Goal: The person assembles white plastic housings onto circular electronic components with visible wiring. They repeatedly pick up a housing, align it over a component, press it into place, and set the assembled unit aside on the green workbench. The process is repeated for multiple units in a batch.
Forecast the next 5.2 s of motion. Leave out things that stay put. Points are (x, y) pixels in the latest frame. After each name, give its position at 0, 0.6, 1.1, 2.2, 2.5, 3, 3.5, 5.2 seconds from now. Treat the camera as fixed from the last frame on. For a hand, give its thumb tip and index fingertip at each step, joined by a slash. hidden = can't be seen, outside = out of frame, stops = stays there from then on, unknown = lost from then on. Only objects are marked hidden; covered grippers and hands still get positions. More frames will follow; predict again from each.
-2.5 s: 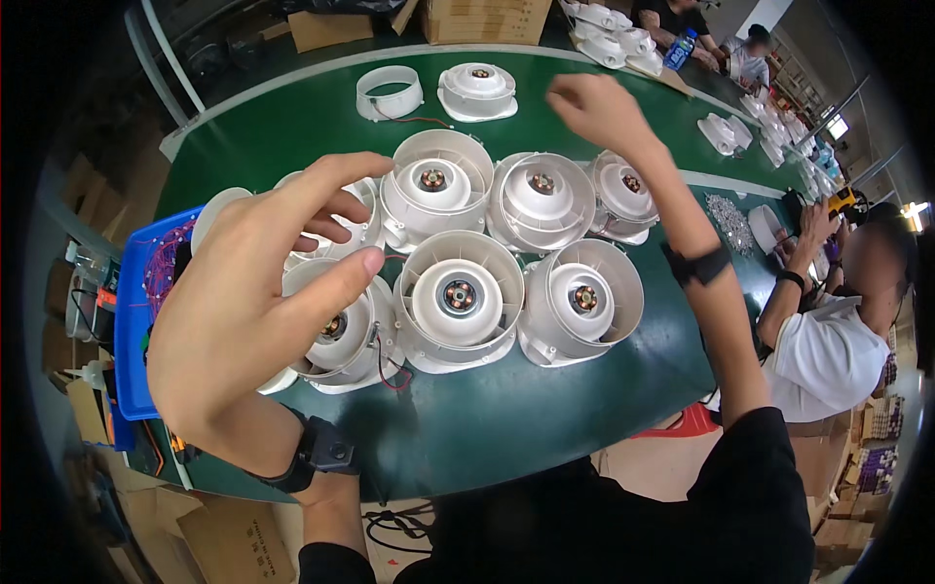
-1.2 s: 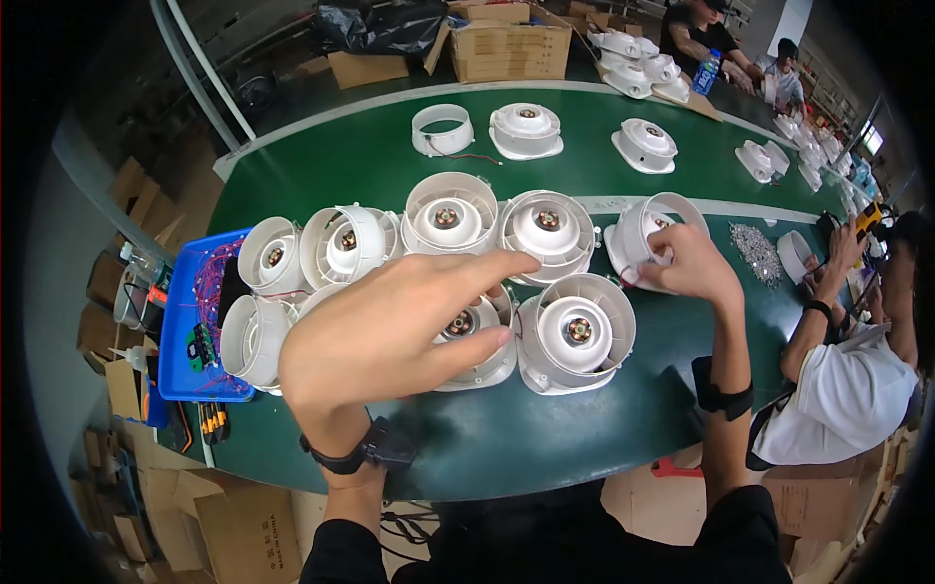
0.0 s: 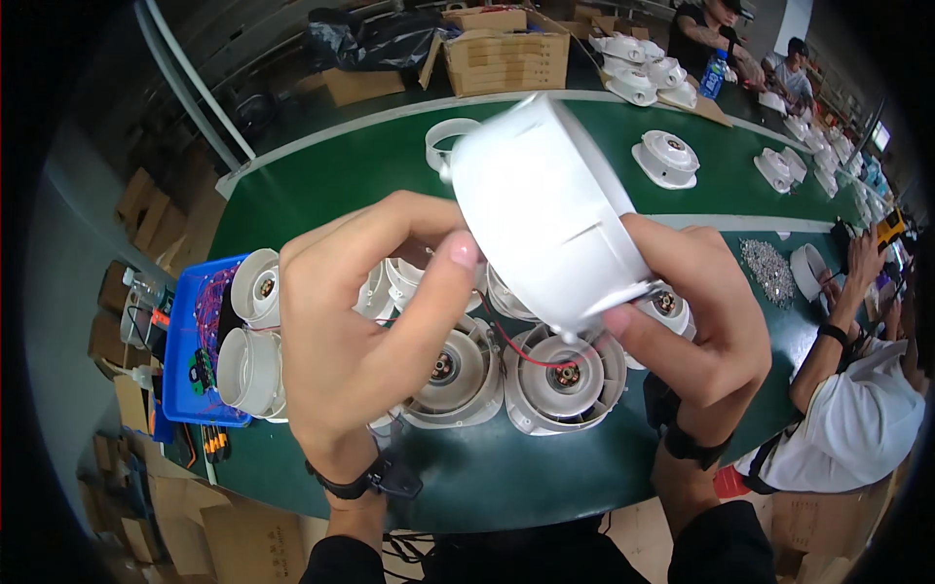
white plastic ring housing with wire: (548, 216) (563, 298) (525, 316) (539, 328) (477, 272) (474, 317) (527, 241) hidden
left hand: (453, 254)/(462, 222) (593, 428)/(498, 156) (565, 416)/(489, 148) (588, 466)/(464, 170) (553, 305)/(479, 145) (623, 341)/(496, 151) (577, 296)/(455, 128) (682, 438)/(681, 386)
right hand: (632, 335)/(612, 247) (667, 241)/(676, 299) (678, 314)/(665, 310) (694, 318)/(678, 345) (646, 198)/(622, 252) (704, 171)/(660, 152) (720, 178)/(651, 180) (527, 102)/(631, 7)

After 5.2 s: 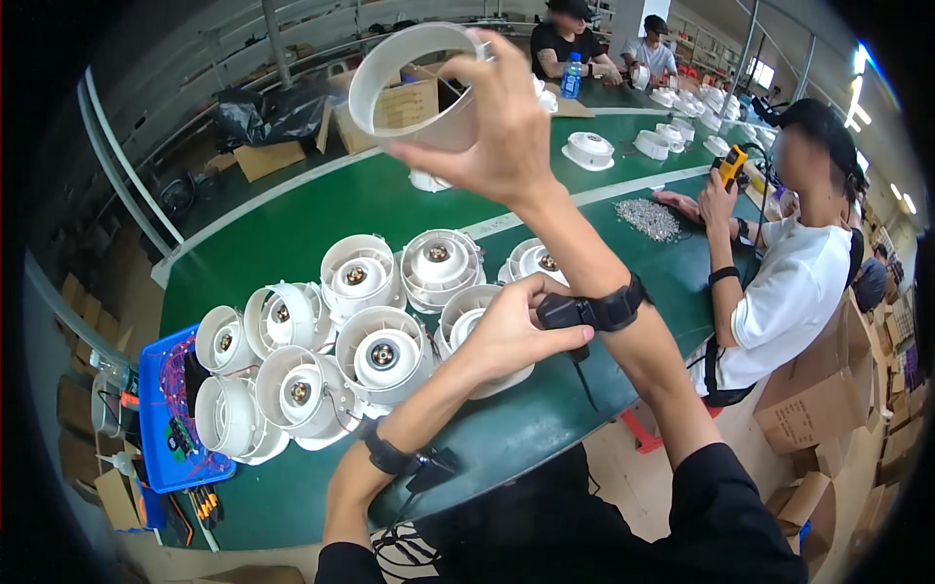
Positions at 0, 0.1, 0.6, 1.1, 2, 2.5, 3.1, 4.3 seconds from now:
white plastic ring housing with wire: (421, 88) (424, 69) (470, 95) (435, 189) (427, 169) (422, 175) (424, 184) (429, 188)
left hand: (588, 336)/(575, 305) (579, 339)/(575, 303) (581, 363)/(571, 318) (375, 300)/(344, 246) (428, 223)/(348, 106) (335, 168)/(340, 133) (363, 173)/(333, 136) (303, 263)/(290, 211)
right hand: (401, 139)/(448, 68) (425, 77)/(483, 23) (502, 77)/(535, 41) (467, 248)/(487, 114) (429, 178)/(456, 87) (431, 173)/(447, 121) (445, 163)/(455, 138) (428, 192)/(442, 188)

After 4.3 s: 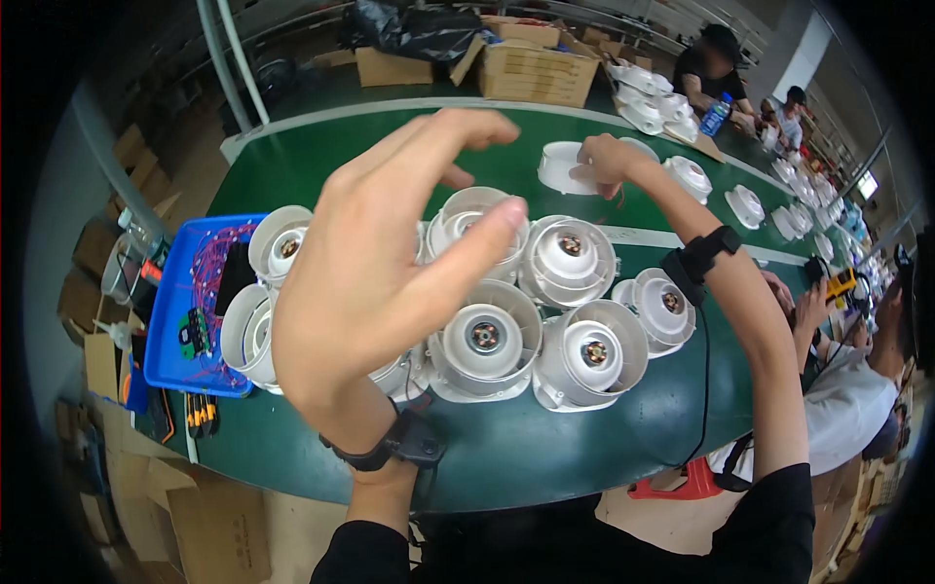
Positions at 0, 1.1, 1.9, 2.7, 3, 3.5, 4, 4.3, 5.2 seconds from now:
white plastic ring housing with wire: (570, 168) (480, 158) stops
white round motor base: (657, 310) (633, 224) (586, 163) stops
white plastic ring housing with wire: (596, 350) (596, 350) (594, 348) (670, 205) (638, 228) (672, 225) (654, 226) (658, 197) (656, 183)
left hand: (499, 214)/(500, 136) (522, 409)/(578, 294) (509, 309)/(532, 215) (590, 250)/(580, 169) (646, 227)/(566, 124) (681, 192)/(618, 122) (679, 202)/(616, 130) (699, 313)/(636, 86) (654, 181)/(545, 47)
right hand: (574, 173)/(586, 174) (622, 242)/(627, 190) (618, 403)/(621, 379) (722, 266)/(702, 209) (695, 265)/(689, 273) (734, 261)/(710, 282) (689, 258)/(684, 275) (692, 264)/(665, 266) (687, 279)/(659, 237)

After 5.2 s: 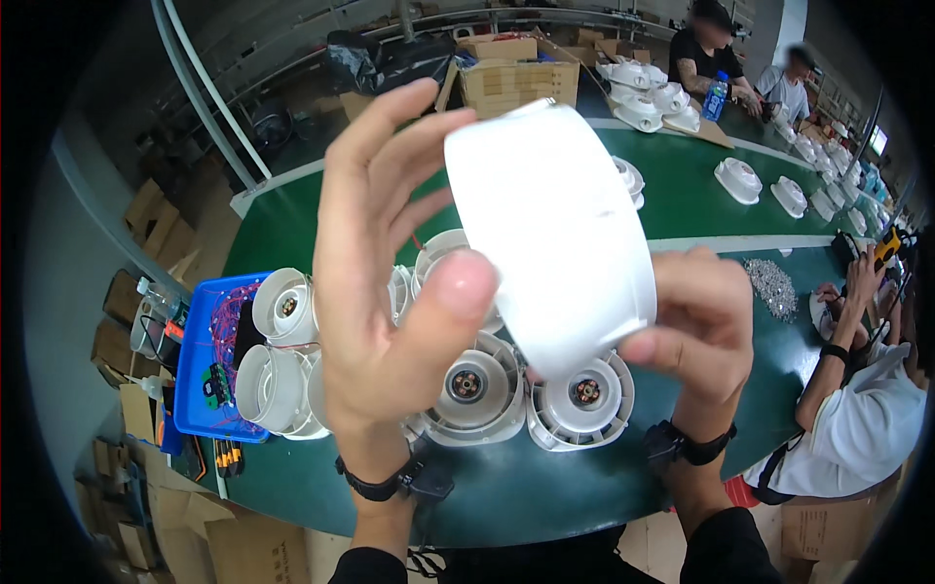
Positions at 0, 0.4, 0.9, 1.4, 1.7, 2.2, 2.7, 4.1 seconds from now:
white plastic ring housing with wire: (552, 237) (549, 247) (556, 235) (575, 255) (567, 308) (576, 386) (583, 275) (577, 257)
left hand: (483, 269)/(404, 95) (574, 496)/(462, 105) (601, 371)/(508, 112) (576, 317)/(497, 127) (488, 242)/(491, 155) (541, 512)/(521, 183) (582, 370)/(557, 144) (578, 326)/(557, 142)
right hand: (626, 346)/(585, 295) (638, 392)/(599, 352) (651, 382)/(608, 249) (599, 319)/(614, 271) (560, 389)/(612, 350) (655, 529)/(681, 422) (574, 354)/(598, 327) (626, 236)/(659, 291)

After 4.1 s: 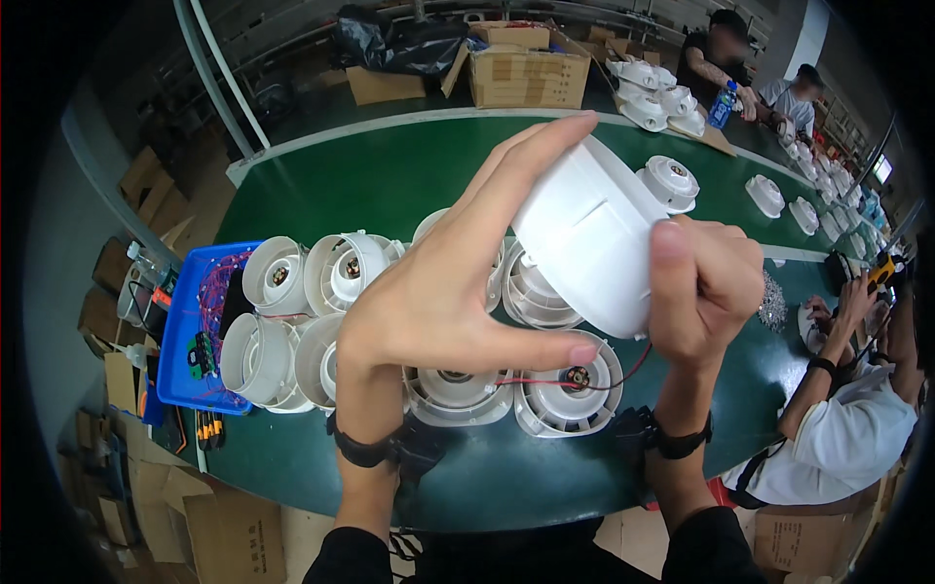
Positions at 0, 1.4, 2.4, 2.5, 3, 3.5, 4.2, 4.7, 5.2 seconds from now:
white plastic ring housing with wire: (592, 237) (580, 253) (587, 255) (587, 257) (589, 247) (583, 251) (580, 227) (582, 228) (598, 224)
left hand: (589, 303)/(582, 124) (584, 314)/(577, 143) (584, 329)/(584, 151) (581, 337)/(589, 151) (581, 240)/(576, 135) (589, 327)/(590, 139) (277, 108)/(426, 43) (266, 141)/(381, 43) (434, 142)/(428, 165)
right hand: (641, 220)/(666, 278) (617, 213)/(637, 260) (622, 216)/(636, 256) (622, 214)/(635, 252) (639, 198)/(633, 233) (633, 201)/(634, 234) (672, 195)/(654, 218) (676, 203)/(673, 251) (651, 183)/(641, 229)

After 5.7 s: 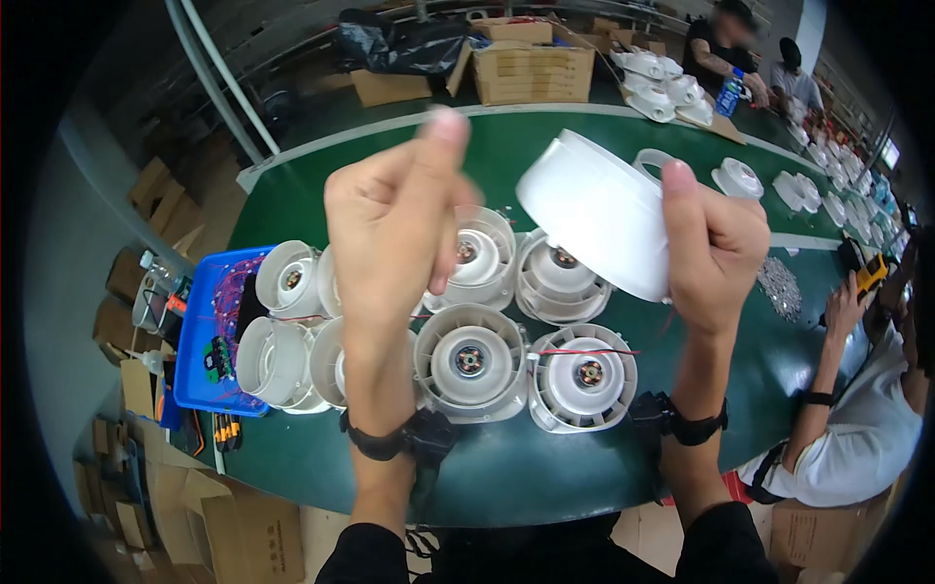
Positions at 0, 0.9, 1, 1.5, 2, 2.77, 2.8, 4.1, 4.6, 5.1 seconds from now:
white plastic ring housing with wire: (602, 215) (615, 202) (630, 189) (516, 174) (485, 158) stops
white round motor base: (583, 378) (583, 378) (583, 378) (583, 378) (579, 377) (650, 230) (636, 218) (592, 149) stops
white plastic ring housing with wire: (562, 279) (562, 279) (562, 279) (562, 279) (562, 279) (562, 279) (562, 279) (623, 298) (585, 259) (546, 300)
left hand: (446, 119)/(483, 192) (479, 160)/(484, 130) (462, 160)/(466, 138) (432, 162)/(435, 150) (448, 160)/(450, 142) (419, 173)/(427, 166) (414, 175)/(421, 167) (493, 196)/(495, 183) (590, 301)/(591, 172) (522, 322)/(522, 227)
right hand: (659, 169)/(661, 222) (641, 149)/(657, 210) (648, 138)/(651, 172) (538, 188)/(537, 156) (617, 412)/(615, 372) (644, 253)/(658, 214) (629, 241)/(643, 202) (602, 267)/(584, 267) (644, 231)/(634, 176) (577, 257)/(607, 264)

